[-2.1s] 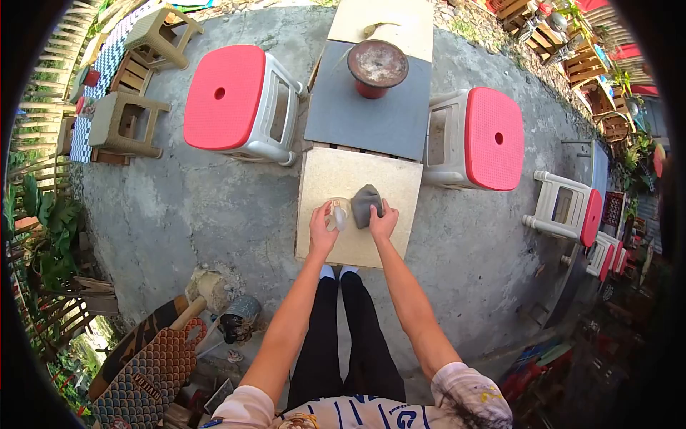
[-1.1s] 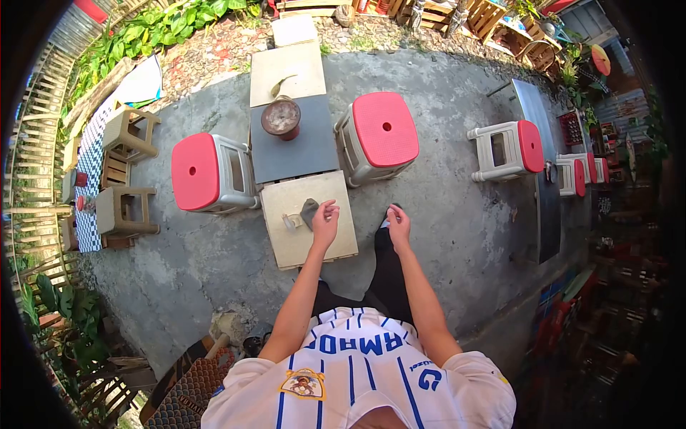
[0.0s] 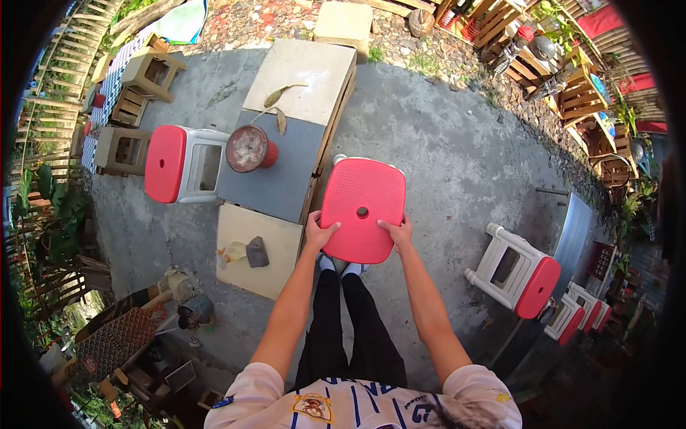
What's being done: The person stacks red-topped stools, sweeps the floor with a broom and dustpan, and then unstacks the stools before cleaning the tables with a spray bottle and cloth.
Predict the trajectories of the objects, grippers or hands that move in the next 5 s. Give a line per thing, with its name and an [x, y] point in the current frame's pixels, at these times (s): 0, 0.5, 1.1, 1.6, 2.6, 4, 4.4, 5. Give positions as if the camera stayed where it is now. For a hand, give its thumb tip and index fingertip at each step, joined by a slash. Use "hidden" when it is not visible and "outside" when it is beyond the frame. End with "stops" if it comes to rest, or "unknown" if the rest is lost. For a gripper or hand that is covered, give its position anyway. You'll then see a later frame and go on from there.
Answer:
red-topped white plastic stool: [362, 210] [363, 211] [376, 216] [437, 216] [407, 106] [400, 104] stops
red-topped white plastic stool: hidden hidden hidden [352, 232] [352, 232] [368, 218] [375, 218] [378, 219]
left hand: [339, 224]/[322, 212] [340, 216]/[325, 213] [335, 227]/[315, 211] [363, 278]/[319, 181] [393, 102]/[382, 89] [342, 211]/[327, 204] [346, 214]/[337, 204] [347, 211]/[336, 211]
right hand: [379, 221]/[394, 210] [384, 216]/[397, 214] [415, 231]/[423, 228] [505, 274]/[508, 253] [434, 106]/[432, 107] [384, 217]/[390, 218] [391, 221]/[395, 221] [396, 225]/[404, 225]

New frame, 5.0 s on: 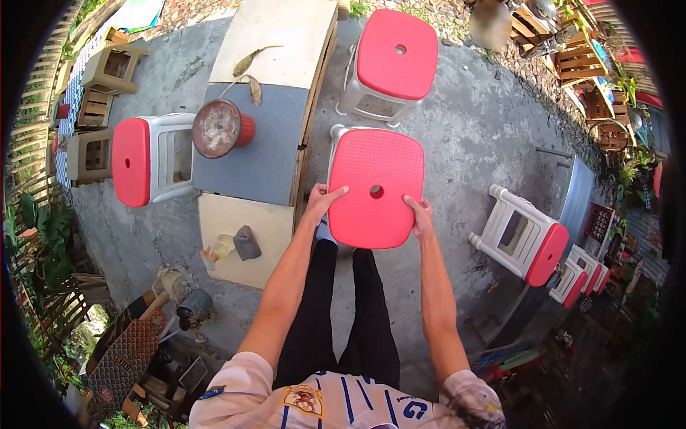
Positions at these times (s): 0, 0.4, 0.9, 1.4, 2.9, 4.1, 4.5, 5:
red-topped white plastic stool: [376, 189] [385, 202] [414, 282] [411, 376] [348, 287] [352, 292] stops
left hand: [346, 189]/[332, 188] [344, 225]/[332, 207] [336, 375]/[326, 333] outside/[350, 408] [319, 309]/[314, 296] [162, 333]/[158, 324] [136, 305]/[134, 294] [99, 213]/[99, 201]
right hand: [404, 200]/[412, 198] [430, 229]/[436, 226] [463, 361]/[469, 346] outside/[437, 419] [370, 309]/[373, 301] [181, 340]/[182, 330] [150, 304]/[152, 294] [119, 224]/[123, 214]

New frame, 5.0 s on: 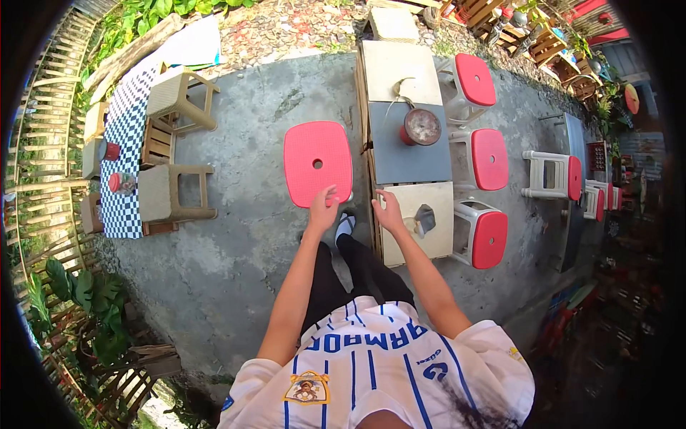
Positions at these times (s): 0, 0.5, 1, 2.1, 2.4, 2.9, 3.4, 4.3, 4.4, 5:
dried brown leaves: [400, 92] [400, 92] [399, 96] [319, 99] stops
left hand: [337, 197]/[334, 185] [364, 123]/[365, 114] [378, 115]/[378, 102] [386, 106]/[387, 99] [399, 100]/[397, 93] [390, 87]/[387, 89] [388, 97]/[387, 94] [340, 105]/[338, 102] [343, 113]/[341, 111] [347, 168]/[347, 163]
right hand: [374, 200]/[378, 190] [376, 128]/[381, 121] [396, 90]/[408, 92] [425, 104]/[431, 104] [430, 108]/[434, 102] [430, 107]/[432, 106] [426, 105]/[427, 103] [369, 92]/[368, 90] [381, 104]/[380, 102] [410, 185]/[408, 182]

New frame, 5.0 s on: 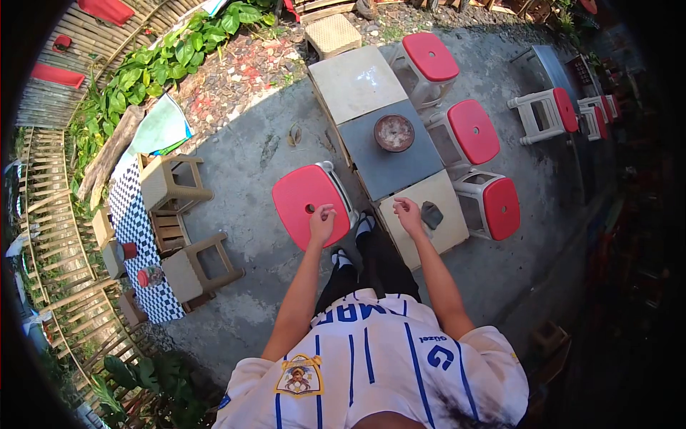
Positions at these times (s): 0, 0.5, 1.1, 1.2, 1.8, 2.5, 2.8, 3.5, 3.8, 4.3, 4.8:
left hand: [332, 210]/[331, 205] [320, 258]/[318, 251] [389, 261]/[384, 254] [410, 270]/[405, 263] [446, 303]/[441, 298] [461, 341]/[456, 338] [480, 355]/[476, 352] [446, 395]/[441, 393] [422, 414]/[417, 412] [406, 425]/[402, 424] [377, 416]/[373, 413]
right hand: [396, 203]/[394, 200] [391, 247]/[390, 241] [446, 252]/[443, 246] [458, 251]/[454, 245] [489, 275]/[486, 270] [515, 309]/[512, 305] [524, 315]/[521, 311] [496, 353]/[493, 349] [463, 387]/[459, 383] [427, 419]/[423, 415] [370, 421]/[368, 411]

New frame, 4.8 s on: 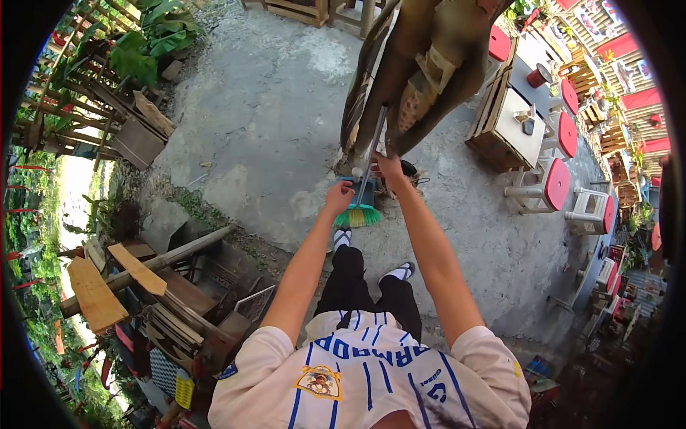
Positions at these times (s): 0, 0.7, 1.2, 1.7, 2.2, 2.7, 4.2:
green broom with silver handle: [367, 174] [391, 225] [400, 257] [455, 283] [495, 257] [497, 184] [488, 26]
blue long-handled dustpan: [358, 193] [348, 194] [352, 204] [392, 240] [454, 235] [454, 172] [440, 17]
left hand: [353, 190]/[350, 184] [365, 178]/[359, 172] [347, 225]/[337, 218] [402, 258]/[397, 263] [459, 250]/[457, 253] [473, 181]/[471, 184] outside
right hand: [374, 152]/[383, 144] [397, 196]/[392, 208] [416, 262]/[413, 260] [481, 308]/[478, 310] [521, 294]/[519, 286] [539, 197]/[532, 192] [515, 7]/[511, 8]

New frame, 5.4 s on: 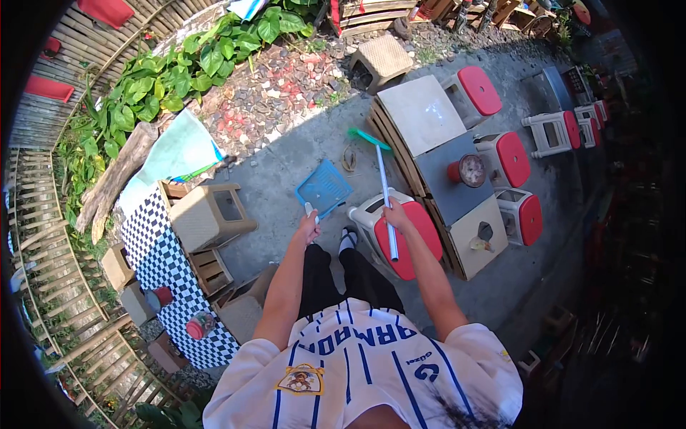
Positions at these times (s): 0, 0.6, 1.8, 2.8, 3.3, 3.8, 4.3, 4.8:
dried brown leaves: [348, 162] [348, 162] [307, 178] [309, 219] [309, 219] [309, 219] [306, 227] [300, 227]
green broom with silver handle: [384, 184] [353, 175] [320, 203] [375, 205] [368, 203] [340, 237] [325, 244] [313, 270]
blue long-handled dustpan: [324, 190] [310, 174] [308, 180] [321, 205] [315, 216] [310, 217] [306, 222] [305, 223]
left hand: [314, 208]/[315, 216] [309, 187]/[307, 189] [302, 201]/[301, 205] [303, 226]/[302, 230] [302, 232]/[299, 236] [302, 237]/[298, 241] [299, 246]/[298, 250] [302, 246]/[302, 251]
right hand: [383, 207]/[388, 195] [349, 201]/[356, 195] [331, 239]/[332, 228] [371, 229]/[377, 221] [380, 239]/[382, 229] [342, 257]/[346, 249] [342, 282]/[345, 270] [329, 300]/[329, 289]

